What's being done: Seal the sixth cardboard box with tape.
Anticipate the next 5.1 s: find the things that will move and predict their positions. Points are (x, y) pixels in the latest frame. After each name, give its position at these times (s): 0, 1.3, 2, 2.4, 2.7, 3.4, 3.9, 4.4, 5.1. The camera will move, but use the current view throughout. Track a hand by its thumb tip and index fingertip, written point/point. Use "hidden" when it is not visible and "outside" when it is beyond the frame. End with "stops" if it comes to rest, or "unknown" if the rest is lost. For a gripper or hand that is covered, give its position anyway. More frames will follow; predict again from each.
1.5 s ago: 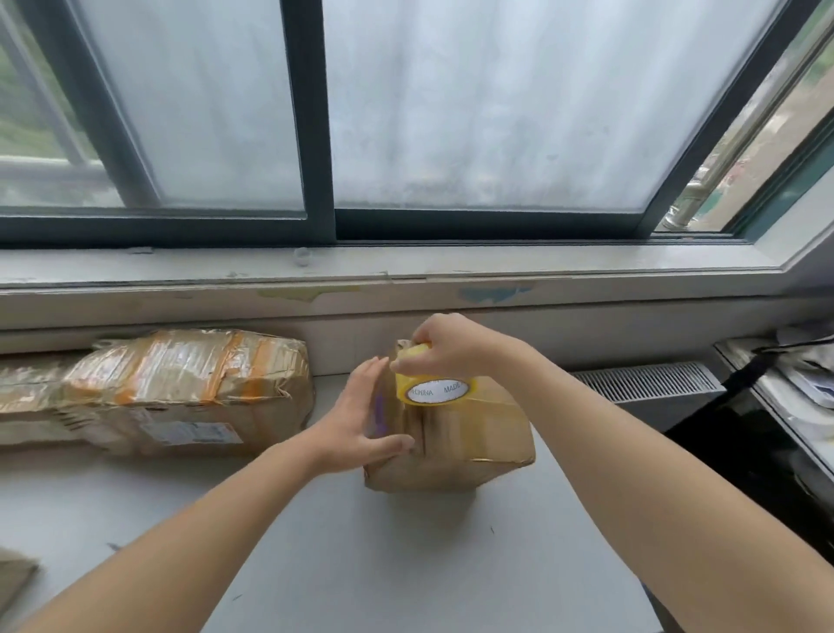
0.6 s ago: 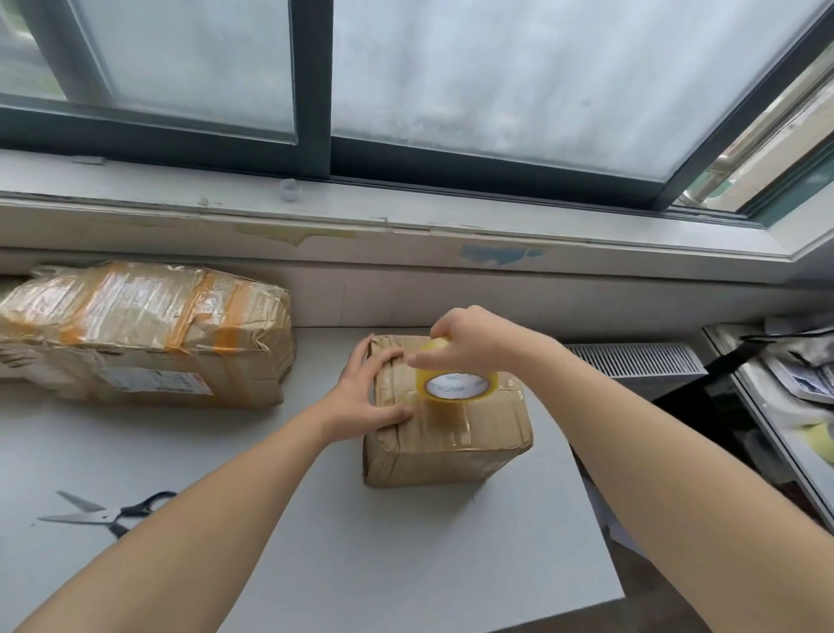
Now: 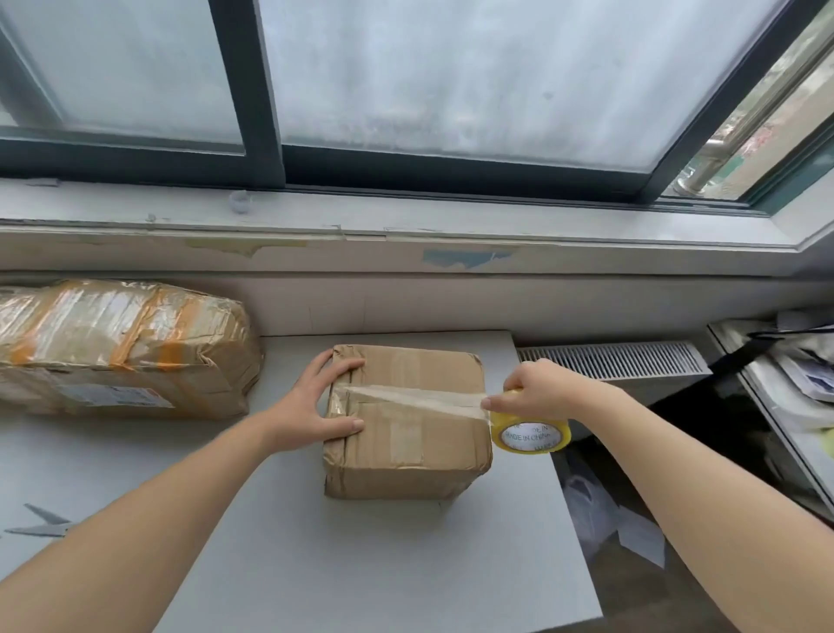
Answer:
small brown cardboard box: (407, 420) (407, 420) (398, 423) (419, 409) (378, 417) (375, 408) (375, 405) (369, 405) (313, 415)
yellowish roll of clear packing tape: (529, 427) (523, 427) (519, 421) (482, 350) (358, 356) (526, 404) (500, 423) (468, 430) (425, 395)
left hand: (363, 425)/(365, 360) (490, 408)/(454, 344) (481, 483)/(483, 379) (451, 423)/(455, 324) (382, 394)/(347, 307) (352, 408)/(352, 338) (348, 414)/(350, 340) (338, 380)/(345, 333) (342, 378)/(343, 318)
right hand: (479, 399)/(519, 413) (479, 402)/(517, 414) (486, 386)/(521, 406) (436, 307)/(473, 330) (302, 332)/(335, 343) (466, 373)/(523, 381) (451, 390)/(489, 410) (429, 394)/(464, 417) (388, 361)/(429, 378)

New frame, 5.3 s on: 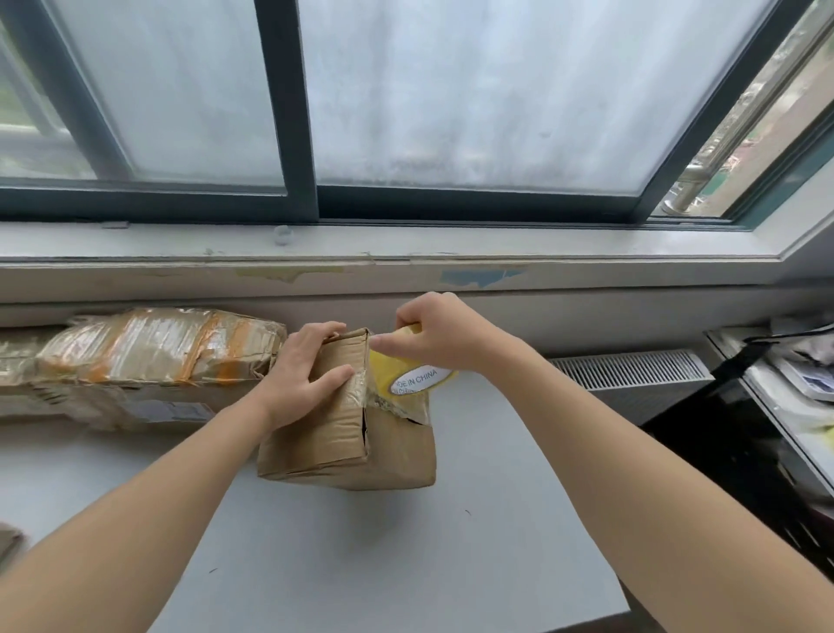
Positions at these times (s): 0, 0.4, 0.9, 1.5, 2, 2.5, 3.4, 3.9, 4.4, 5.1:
small brown cardboard box: (349, 420) (396, 440) (387, 436) (398, 426) (410, 422) (416, 410) (416, 404) stops
yellowish roll of clear packing tape: (413, 368) (366, 394) (365, 420) (428, 406) (462, 386) (467, 390) (497, 382) (534, 382) (529, 381) (517, 403)
left hand: (347, 368)/(348, 330) (336, 432)/(313, 369) (356, 479)/(346, 358) (375, 462)/(350, 366) (405, 493)/(393, 369) (395, 471)/(396, 358) (392, 458)/(401, 364) (389, 458)/(398, 361) (387, 459)/(396, 361) (407, 453)/(400, 372)
right hand: (371, 339)/(413, 353) (306, 375)/(353, 376) (318, 407)/(336, 406) (379, 397)/(431, 384) (420, 381)/(460, 377) (422, 384)/(460, 380) (452, 369)/(492, 368) (481, 374)/(525, 375) (478, 373)/(521, 375) (473, 381)/(514, 392)

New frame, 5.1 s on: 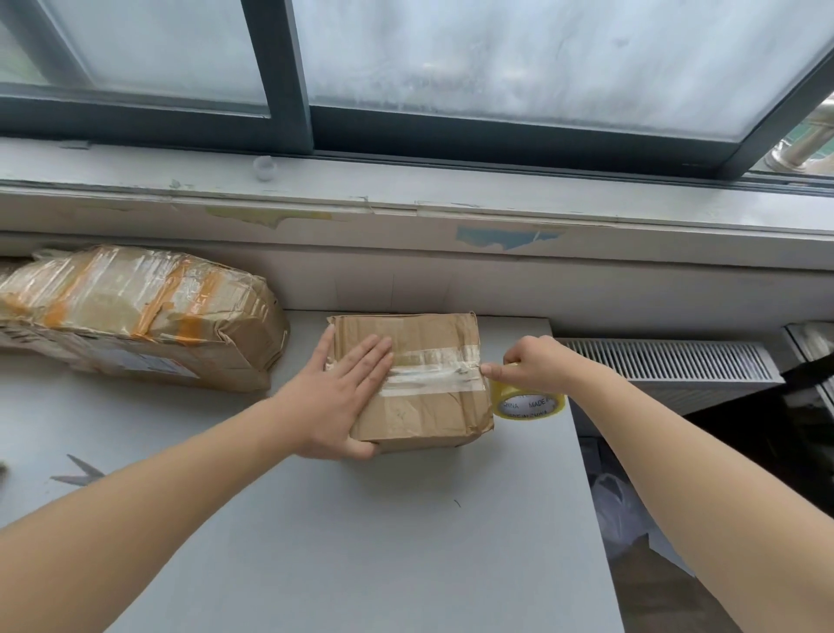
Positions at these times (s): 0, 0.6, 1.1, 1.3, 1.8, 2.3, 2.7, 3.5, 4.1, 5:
yellowish roll of clear packing tape: (528, 395) (527, 396) (527, 397) (525, 400) (513, 402) (506, 405) (507, 403) (509, 407) (532, 385) (540, 371)
left hand: (385, 444)/(389, 348) (470, 440)/(458, 360) (413, 435)/(382, 358) (500, 442)/(468, 365) (448, 404)/(419, 343) (494, 435)/(468, 345) (429, 397)/(393, 323) (467, 372)/(411, 301) (458, 387)/(410, 301) (452, 365)/(411, 300)
right hand: (478, 364)/(527, 381) (476, 366)/(519, 383) (476, 366)/(522, 382) (479, 366)/(516, 385) (483, 369)/(517, 391) (473, 373)/(497, 387) (460, 377)/(484, 384) (461, 377)/(486, 384) (488, 361)/(523, 371) (496, 354)/(523, 353)

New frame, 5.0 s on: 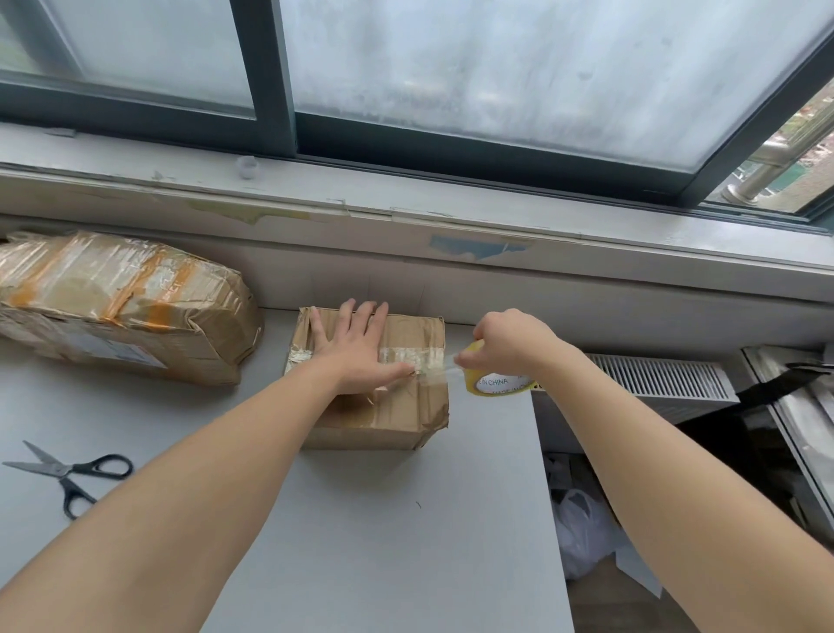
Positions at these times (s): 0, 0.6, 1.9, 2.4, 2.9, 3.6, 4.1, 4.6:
small brown cardboard box: (370, 380) (370, 379) (364, 378) (375, 384) (375, 390) (391, 386) (396, 373) (403, 375)
yellowish roll of clear packing tape: (500, 373) (499, 383) (469, 404) (487, 358) (364, 348) (385, 349) (437, 344) (441, 345)
left hand: (417, 364)/(383, 301) (420, 359)/(384, 304) (458, 419)/(450, 353) (443, 366)/(442, 330) (341, 376)/(340, 319) (362, 331)/(348, 293) (361, 325)/(356, 294) (395, 299)/(371, 273)
right hand: (459, 355)/(486, 355) (458, 363)/(483, 367) (447, 375)/(472, 401) (449, 321)/(493, 346) (313, 299)/(363, 330) (339, 311)/(374, 335) (380, 320)/(422, 329) (387, 324)/(426, 328)

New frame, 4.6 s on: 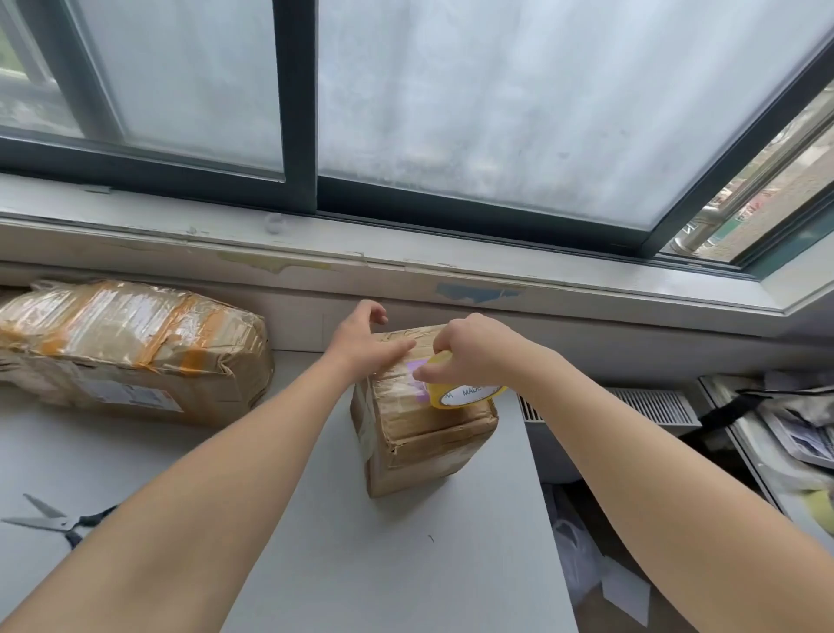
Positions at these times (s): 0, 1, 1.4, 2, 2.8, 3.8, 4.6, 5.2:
small brown cardboard box: (421, 411) (429, 423) (432, 423) (433, 423) (443, 418) (429, 416) (331, 430) (364, 435)
yellowish roll of clear packing tape: (465, 382) (519, 378) (520, 372) (521, 388) (522, 393) (516, 410) (357, 383) (321, 416)
left hand: (413, 341)/(389, 317) (456, 362)/(467, 351) (455, 360)/(466, 353) (455, 360)/(465, 354) (413, 443)/(446, 356) (470, 391)/(440, 327) (319, 330)/(299, 324) (319, 385)/(294, 359)
right hand: (416, 365)/(451, 367) (471, 377)/(513, 366) (471, 373)/(515, 358) (467, 384)/(506, 378) (467, 391)/(502, 379) (462, 393)/(489, 396) (308, 332)/(352, 369) (298, 401)/(321, 409)

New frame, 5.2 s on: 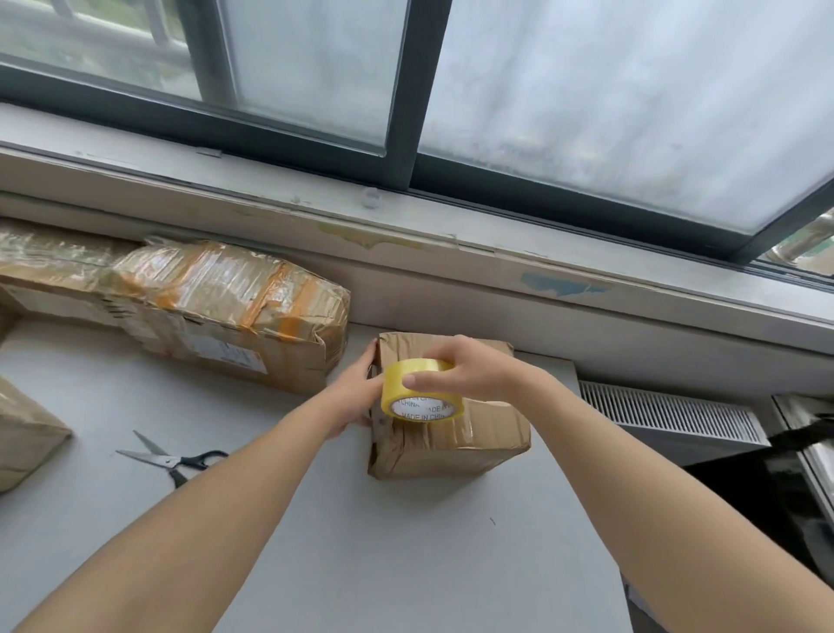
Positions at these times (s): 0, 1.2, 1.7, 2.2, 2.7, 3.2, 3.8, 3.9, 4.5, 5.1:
small brown cardboard box: (446, 415) (474, 408) (475, 409) (479, 407) (469, 394) (475, 398) (458, 383) (446, 384) (436, 395) (451, 378)
yellowish roll of clear packing tape: (422, 393) (592, 439) (587, 439) (581, 442) (570, 445) (588, 429) (531, 345) (503, 338) (432, 375) (588, 391)
left hand: (410, 362)/(379, 334) (428, 362)/(419, 332) (433, 395)/(431, 364) (539, 426)/(522, 376) (549, 472)/(556, 389) (533, 451)/(550, 398) (488, 403)/(499, 315) (473, 391)/(472, 316) (425, 406)/(418, 331) (430, 404)/(423, 336)
right hand: (402, 377)/(421, 386) (542, 415)/(581, 430) (536, 414)/(572, 431) (534, 419)/(569, 433) (537, 419)/(540, 421) (554, 401)/(575, 419) (481, 312)/(521, 328) (459, 299)/(495, 320) (391, 351)/(421, 359) (525, 364)/(580, 374)

